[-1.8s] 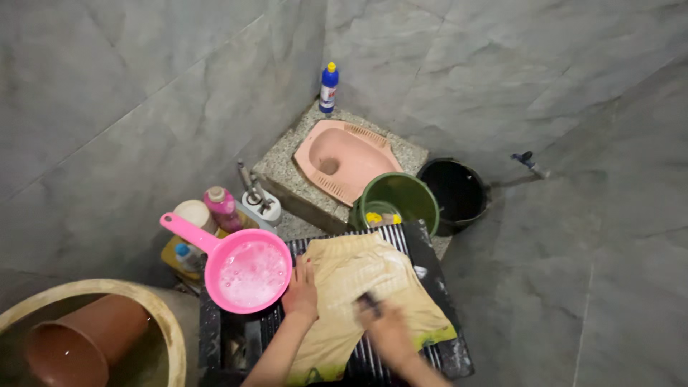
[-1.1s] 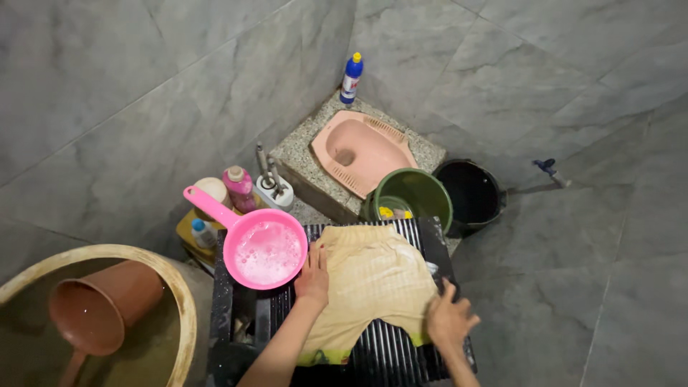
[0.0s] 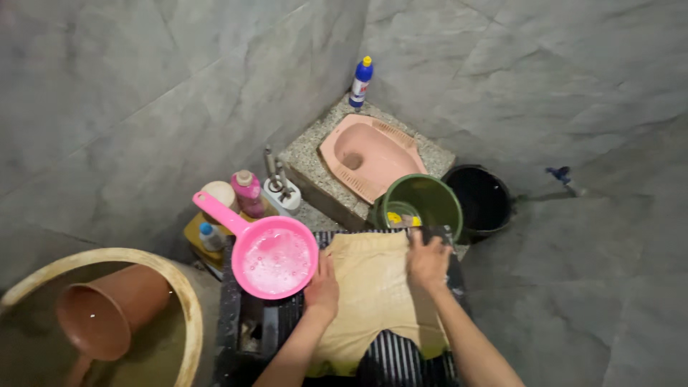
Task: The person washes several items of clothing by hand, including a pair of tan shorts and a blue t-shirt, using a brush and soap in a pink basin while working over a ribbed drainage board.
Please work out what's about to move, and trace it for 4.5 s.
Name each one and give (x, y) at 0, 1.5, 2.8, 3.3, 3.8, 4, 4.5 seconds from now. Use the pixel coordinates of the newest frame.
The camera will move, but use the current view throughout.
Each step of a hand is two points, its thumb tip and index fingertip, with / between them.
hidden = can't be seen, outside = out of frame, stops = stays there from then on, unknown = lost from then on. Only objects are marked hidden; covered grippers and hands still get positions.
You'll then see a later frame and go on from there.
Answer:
black scrub brush with white bristles: (421, 236) (278, 238) (387, 287) (390, 331) (357, 333) (396, 319) (410, 310)
left hand: (327, 286)/(329, 258) (309, 341)/(295, 335) (299, 354)/(282, 351) (297, 355)/(280, 352) (297, 351)/(287, 344) (298, 351)/(287, 344) (293, 357)/(284, 349)
right hand: (412, 249)/(415, 234) (271, 243)/(275, 246) (382, 300)/(382, 280) (388, 345)/(388, 323) (354, 361)/(352, 333) (385, 333)/(400, 313) (399, 322)/(410, 303)

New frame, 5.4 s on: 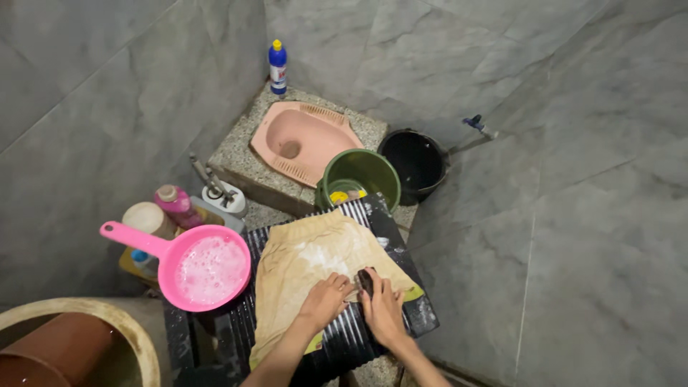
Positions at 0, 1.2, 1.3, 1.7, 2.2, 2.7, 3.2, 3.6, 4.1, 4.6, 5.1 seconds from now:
black scrub brush with white bristles: (365, 283) (419, 285) (389, 291) (386, 287) (382, 292) (407, 286) (405, 284) (406, 281) (380, 294) (405, 286) (392, 287)
right hand: (363, 294)/(367, 271) (411, 296)/(418, 278) (386, 297)/(394, 292) (379, 303)/(378, 284) (381, 306)/(376, 287) (394, 298)/(392, 277) (394, 297)/(396, 277) (396, 292)/(399, 273) (385, 303)/(383, 285) (396, 297)/(394, 277) (385, 301)/(385, 280)

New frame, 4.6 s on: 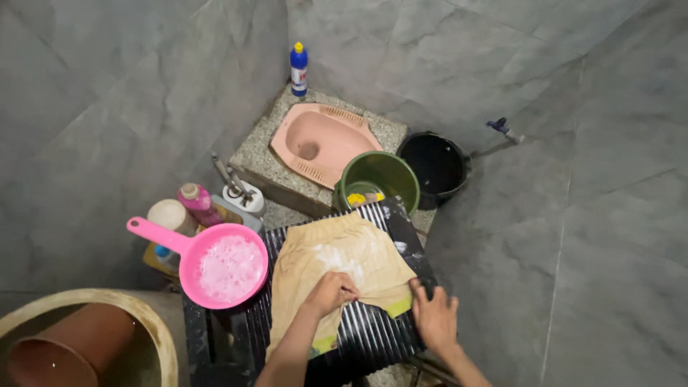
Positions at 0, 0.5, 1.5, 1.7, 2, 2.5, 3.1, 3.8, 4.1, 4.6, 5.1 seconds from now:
tan shorts with green hems: (333, 267) (329, 267) (336, 267) (334, 262) (338, 277) (343, 273) stops
black scrub brush with white bristles: (419, 290) (405, 291) (439, 283) (395, 252) (330, 245) (252, 240) (271, 232) (351, 219) (352, 219) (370, 217) (382, 223)
left hand: (351, 298)/(354, 294) (349, 298)/(352, 293) (355, 300)/(359, 296) (354, 295)/(359, 291) (318, 275)/(302, 244) (309, 281)/(293, 259) (307, 275)/(294, 248) stops
right hand: (409, 301)/(408, 281) (398, 305)/(398, 283) (431, 295)/(435, 275) (392, 262)/(396, 241) (327, 253)/(330, 242) (261, 257)/(250, 229) (275, 223)/(254, 211) (349, 218)/(352, 229) (342, 219)/(357, 229) (349, 226)/(355, 223) (373, 236)/(378, 219)

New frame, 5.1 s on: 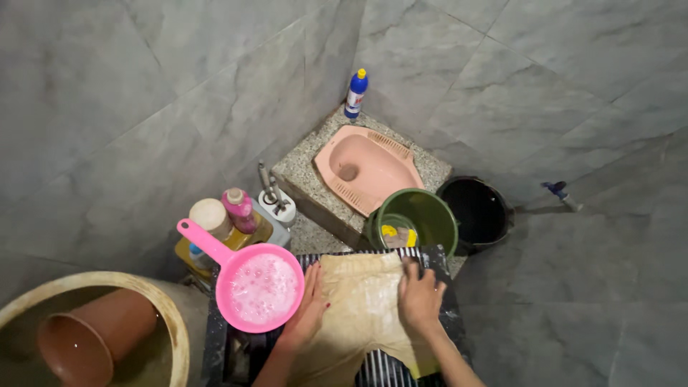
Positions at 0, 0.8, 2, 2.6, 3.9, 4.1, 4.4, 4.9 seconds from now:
tan shorts with green hems: (361, 310) (396, 297) (376, 306) (380, 306) (380, 311) (385, 297) (380, 308) (386, 302)
black scrub brush with white bristles: (412, 268) (456, 257) (376, 364) (235, 284) (391, 255) (328, 305) (365, 266) (328, 317)
left hand: (327, 303)/(316, 267) (362, 264)/(365, 254) (319, 325)/(306, 321) (318, 320)/(304, 297) (319, 325)/(315, 328) (317, 324)/(311, 327) (315, 331)/(307, 333) (318, 334)/(304, 335)
right hand: (400, 280)/(409, 262) (448, 277)/(457, 236) (380, 380)/(380, 351) (242, 304)/(249, 274) (386, 271)/(382, 250) (328, 300)/(339, 288) (368, 272)/(368, 256) (319, 342)/(311, 318)

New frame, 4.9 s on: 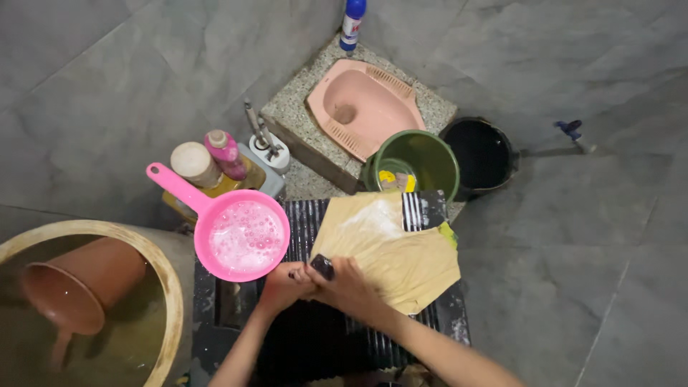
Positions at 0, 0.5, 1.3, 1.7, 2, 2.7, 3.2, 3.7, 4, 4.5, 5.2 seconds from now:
tan shorts with green hems: (384, 253) (381, 256) (380, 256) (383, 254) (373, 263) (363, 284) (367, 287) (365, 276) (362, 271) (343, 267) (350, 260)
black scrub brush with white bristles: (323, 268) (374, 242) (336, 260) (326, 261) (392, 205) (362, 204) (340, 214) (403, 226) (421, 250) (402, 213) (242, 232)
left hand: (314, 284)/(299, 285) (314, 285)/(296, 286) (313, 285)/(297, 286) (311, 284)/(301, 285) (314, 296)/(303, 297) (302, 329)/(293, 320) (303, 329)/(291, 322) (301, 304)/(301, 304) (296, 294)/(294, 284) (284, 290)/(259, 282) (303, 310)/(277, 288)
right hand: (313, 292)/(304, 269) (371, 245)/(370, 246) (336, 258)/(336, 255) (338, 266)/(324, 246) (387, 214)/(392, 195) (346, 217)/(351, 205) (335, 219)/(340, 216) (399, 242)/(409, 214) (426, 265)/(425, 239) (400, 225)/(410, 199) (239, 248)/(249, 233)

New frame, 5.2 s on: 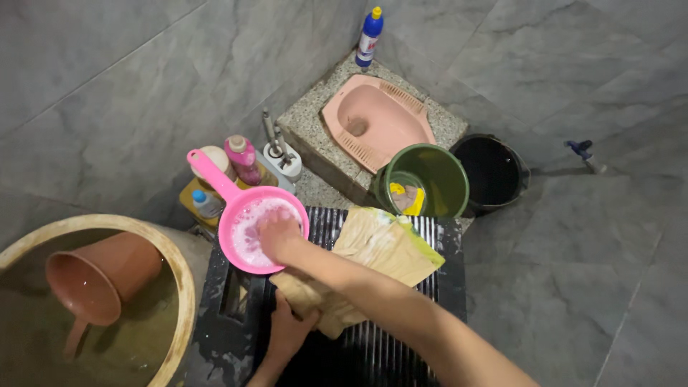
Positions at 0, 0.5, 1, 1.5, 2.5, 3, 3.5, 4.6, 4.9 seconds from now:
tan shorts with green hems: (365, 263) (371, 271) (354, 271) (354, 269) (359, 269) (400, 245) (416, 315) (374, 277) (384, 276)
black scrub brush with white bristles: (263, 228) (341, 246) (399, 223) (377, 246) (446, 257) (427, 173) (519, 310) (432, 233) (344, 254)
left hand: (318, 309)/(292, 287) (313, 300)/(301, 297) (310, 296)/(297, 292) (312, 297)/(297, 298) (319, 299)/(305, 292) (414, 251)/(420, 225) (360, 337)/(365, 311) (313, 279)/(314, 260) (316, 281)/(313, 262)
right hand: (260, 244)/(270, 230) (337, 255)/(334, 228) (390, 244)/(389, 223) (376, 257)/(377, 245) (438, 259)/(455, 241) (440, 208)/(408, 182) (491, 330)/(508, 283) (414, 248)/(418, 231) (345, 256)/(351, 255)

